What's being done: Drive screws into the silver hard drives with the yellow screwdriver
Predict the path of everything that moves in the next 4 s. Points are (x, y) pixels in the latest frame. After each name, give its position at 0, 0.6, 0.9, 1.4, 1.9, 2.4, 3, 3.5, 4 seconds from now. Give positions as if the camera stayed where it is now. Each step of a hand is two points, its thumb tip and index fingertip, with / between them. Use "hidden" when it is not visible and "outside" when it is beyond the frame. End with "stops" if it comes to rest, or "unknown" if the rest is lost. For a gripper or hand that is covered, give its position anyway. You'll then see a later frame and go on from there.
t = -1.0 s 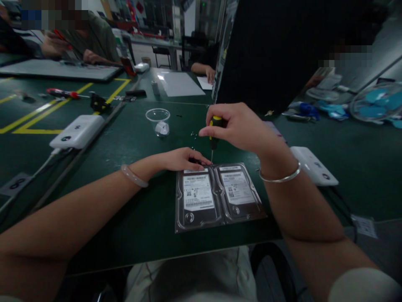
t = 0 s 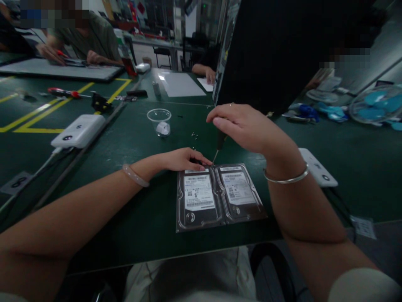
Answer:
right hand: (214, 123)/(207, 125) (211, 126)/(215, 125) (214, 136)/(200, 128) (219, 127)/(204, 116) (202, 132)/(221, 135) (214, 140)/(206, 123) (211, 130)/(208, 130) (206, 130)/(207, 131) (210, 131)/(199, 132)

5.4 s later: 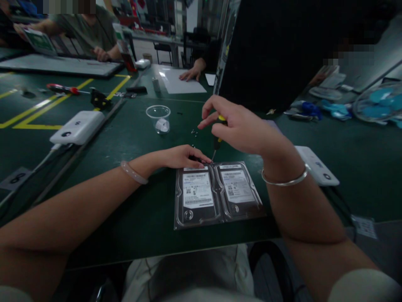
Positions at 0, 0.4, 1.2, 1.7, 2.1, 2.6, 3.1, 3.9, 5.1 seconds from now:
right hand: (211, 125)/(200, 121) (208, 117)/(216, 124) (203, 121)/(203, 128) (199, 121)/(214, 132) (212, 133)/(211, 122) (200, 127)/(206, 134) (210, 130)/(206, 127) (222, 134)/(212, 128) (208, 122)/(208, 119)

